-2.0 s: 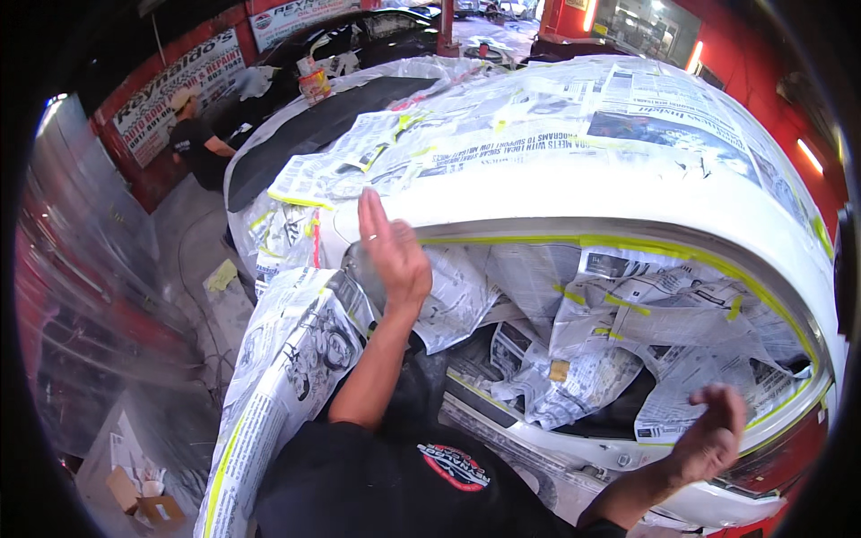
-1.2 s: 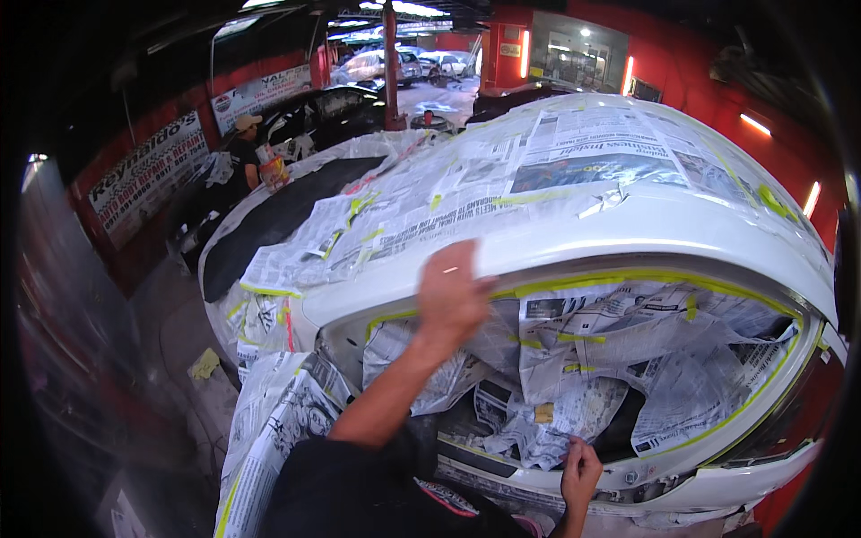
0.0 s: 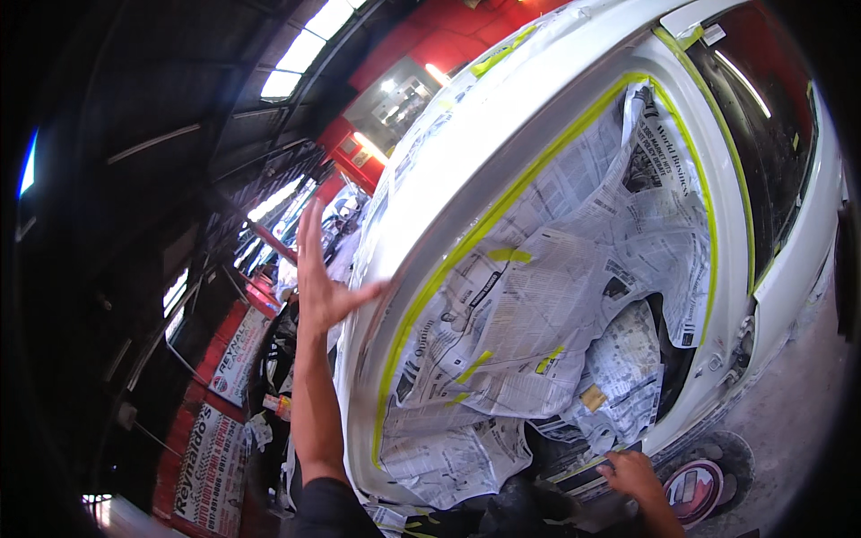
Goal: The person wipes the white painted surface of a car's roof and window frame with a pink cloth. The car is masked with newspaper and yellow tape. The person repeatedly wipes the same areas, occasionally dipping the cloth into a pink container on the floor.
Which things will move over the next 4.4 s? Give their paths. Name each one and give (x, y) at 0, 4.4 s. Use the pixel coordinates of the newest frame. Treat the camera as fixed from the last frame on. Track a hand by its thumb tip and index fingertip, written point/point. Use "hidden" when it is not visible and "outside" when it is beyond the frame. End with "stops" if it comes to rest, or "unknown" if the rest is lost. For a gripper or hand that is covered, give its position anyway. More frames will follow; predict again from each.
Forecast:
left hand: (390, 284)/(320, 205) (724, 346)/(743, 304)
right hand: (598, 473)/(606, 461) (684, 505)/(695, 509)

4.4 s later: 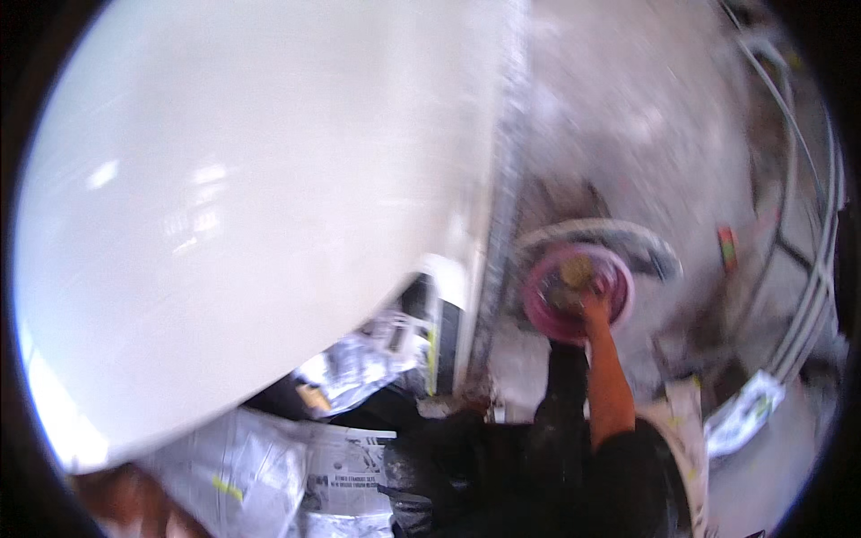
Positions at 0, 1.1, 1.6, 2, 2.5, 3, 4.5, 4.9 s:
pink cloth: hidden hidden hidden hidden (613, 302) hidden (611, 321) (564, 378)
yellow sanding block with gray sandpaper: (312, 397) (312, 397) (321, 374) (347, 432) (529, 387) hidden hidden hidden
left hand: (193, 438)/(79, 363) (413, 480)/(409, 470) (352, 371)/(333, 363) (362, 420)/(362, 413) (510, 371)/(518, 374) (487, 370)/(484, 370) (616, 304)/(608, 312) (659, 301)/(650, 295)
right hand: (579, 291)/(599, 274) (586, 268)/(595, 257) (663, 323)/(668, 316) (466, 428)/(462, 404) (533, 376)/(521, 366) (567, 277)/(571, 273) (622, 316)/(627, 316) (660, 328)/(674, 310)

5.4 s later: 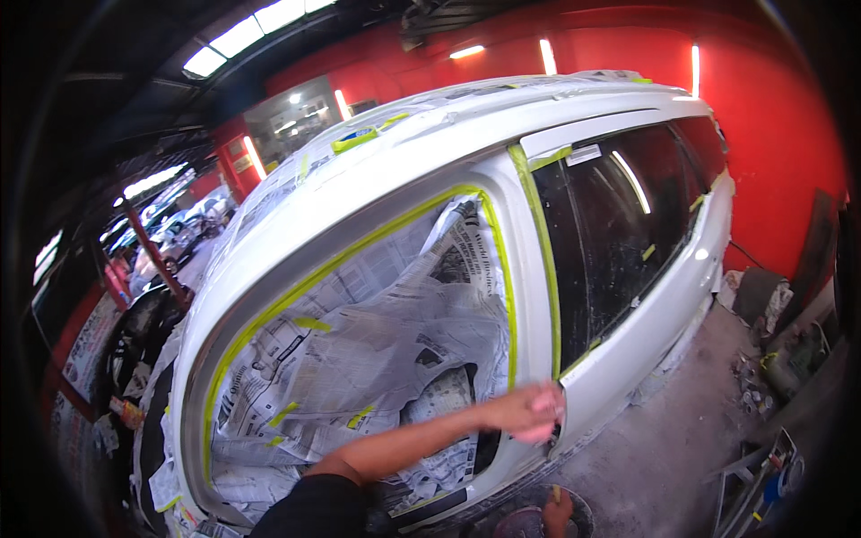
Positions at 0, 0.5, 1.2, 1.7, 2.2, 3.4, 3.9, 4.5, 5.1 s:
pink cloth: (541, 428) (516, 143) (191, 386) (254, 458) (375, 474) hidden hidden (541, 389) (523, 389)
yellow sanding block with gray sandpaper: (556, 494) (521, 503) (492, 484) (441, 506) (394, 486) (177, 436) (181, 442) (207, 369) (210, 388)
left hand: (561, 414)/(561, 411) (501, 150)/(503, 130) (202, 397)/(188, 401) (254, 474)/(243, 470) (379, 477)/(386, 477) (183, 428)/(176, 422) (181, 432)/(175, 433) (197, 371)/(198, 368) (207, 390)/(204, 374)
right hand: (552, 496)/(555, 491) (515, 502)/(517, 499) (483, 487)/(486, 486) (438, 509)/(438, 504) (378, 489)/(387, 474) unknown

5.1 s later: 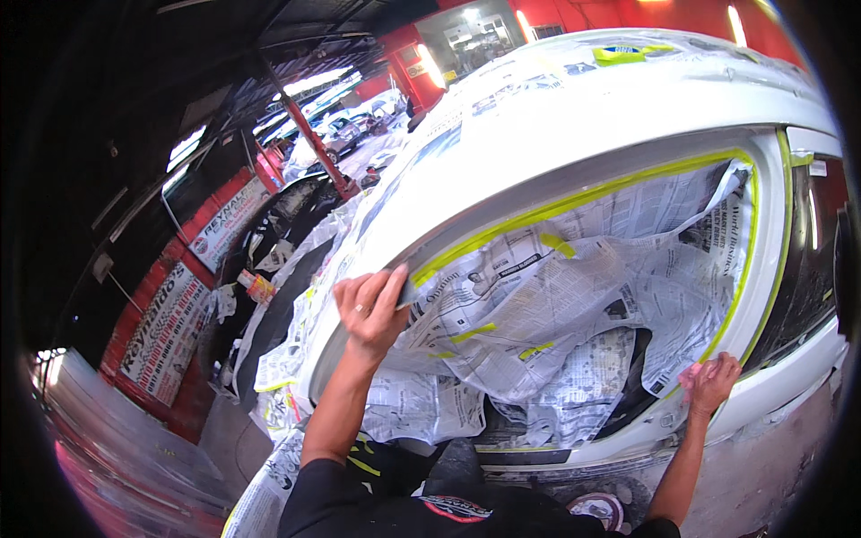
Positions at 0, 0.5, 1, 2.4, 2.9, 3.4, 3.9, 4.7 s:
pink cloth: (690, 381) (695, 385) (709, 354) (713, 350) (709, 350) (705, 345) (705, 352) (533, 457)
yellow sanding block with gray sandpaper: (404, 289) (408, 271) (584, 191) (627, 175) (620, 177) (613, 179) (606, 181) (547, 409)
left hand: (397, 290)/(404, 273) (403, 276)/(409, 267) (563, 188)/(582, 179) (635, 173)/(638, 172) (659, 166)/(659, 163) (712, 157)/(706, 148) (596, 184)/(601, 185) (535, 424)/(515, 391)
right hand: (719, 366)/(727, 356) (720, 366)/(723, 357) (731, 337)/(737, 326) (731, 335)/(734, 330) (736, 338)/(737, 330) (737, 334)/(739, 326) (741, 343)/(745, 331) (539, 403)/(548, 388)

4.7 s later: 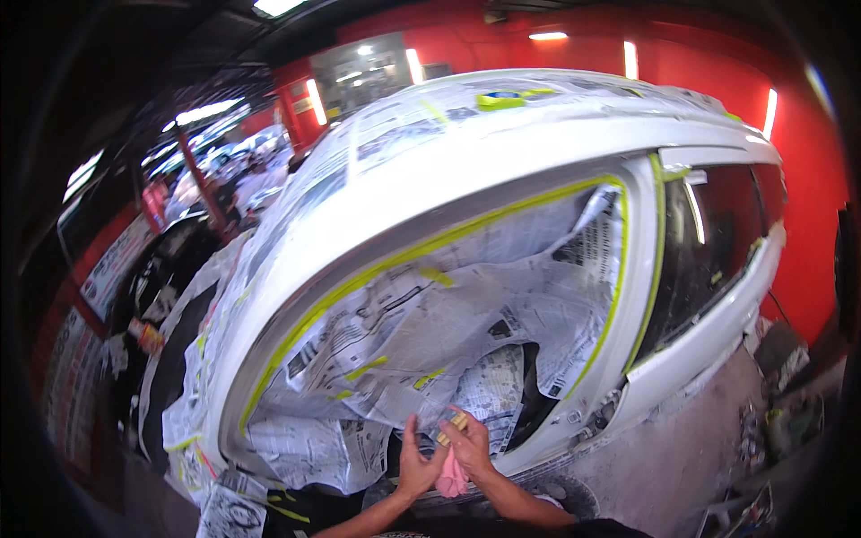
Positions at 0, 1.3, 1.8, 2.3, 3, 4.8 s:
pink cloth: (452, 473) (420, 448) (398, 346) (433, 248) (466, 207) (475, 210)
yellow sanding block with gray sandpaper: (451, 428) (639, 211) (640, 218) (622, 185) (623, 183) (628, 198)
left hand: (444, 443)/(415, 417) (411, 441)/(425, 445) (397, 349)/(401, 322) (429, 239)/(449, 209) (453, 212)/(466, 170) (468, 207)/(475, 172)
right hand: (442, 423)/(447, 409) (639, 209)/(640, 200) (641, 222)/(645, 216) (633, 207)/(636, 182) (635, 195)/(636, 167) (643, 212)/(638, 184)

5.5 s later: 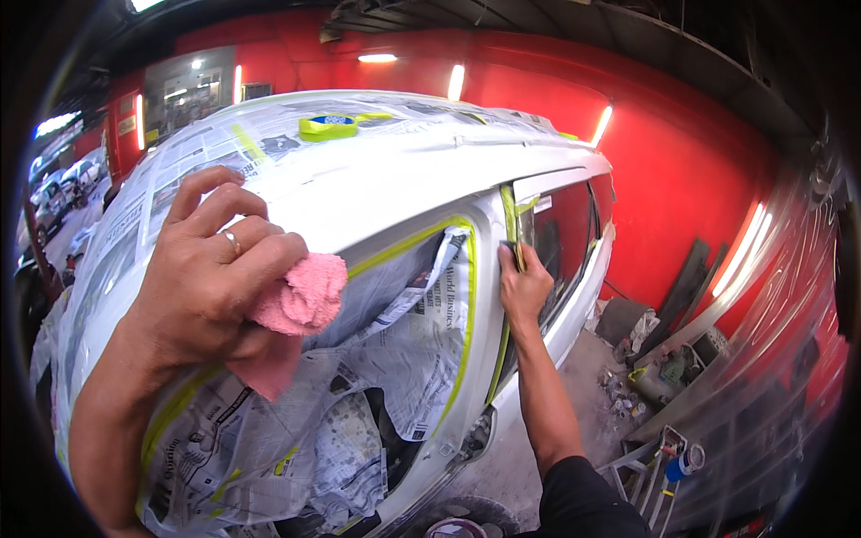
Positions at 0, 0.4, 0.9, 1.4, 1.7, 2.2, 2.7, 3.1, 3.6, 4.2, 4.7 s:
pink cloth: (293, 309) (315, 312) (300, 320) (309, 321) (295, 317) (301, 318) (297, 310) (308, 309) (278, 296) (300, 296) (310, 295)
yellow sanding block with gray sandpaper: (518, 256) (502, 228) (494, 254) (484, 232) (539, 230) (482, 216) (454, 216) (484, 202) (486, 222) (474, 231) (468, 226)
left hand: (278, 304)/(286, 257) (296, 312)/(304, 262) (295, 335)/(286, 268) (295, 324)/(295, 273) (275, 314)/(292, 267) (286, 318)/(294, 265) (285, 311)/(297, 262) (291, 305)/(307, 253) (267, 297)/(276, 237) (283, 294)/(300, 243) (288, 289)/(305, 240)
right hand: (502, 249)/(512, 244) (495, 230)/(498, 219) (484, 240)/(495, 244) (485, 239)/(489, 233) (520, 233)/(525, 230) (494, 229)/(493, 198) (476, 225)/(478, 204) (492, 218)/(494, 201) (496, 243)/(498, 213) (487, 245)/(473, 215) (476, 237)/(466, 211)

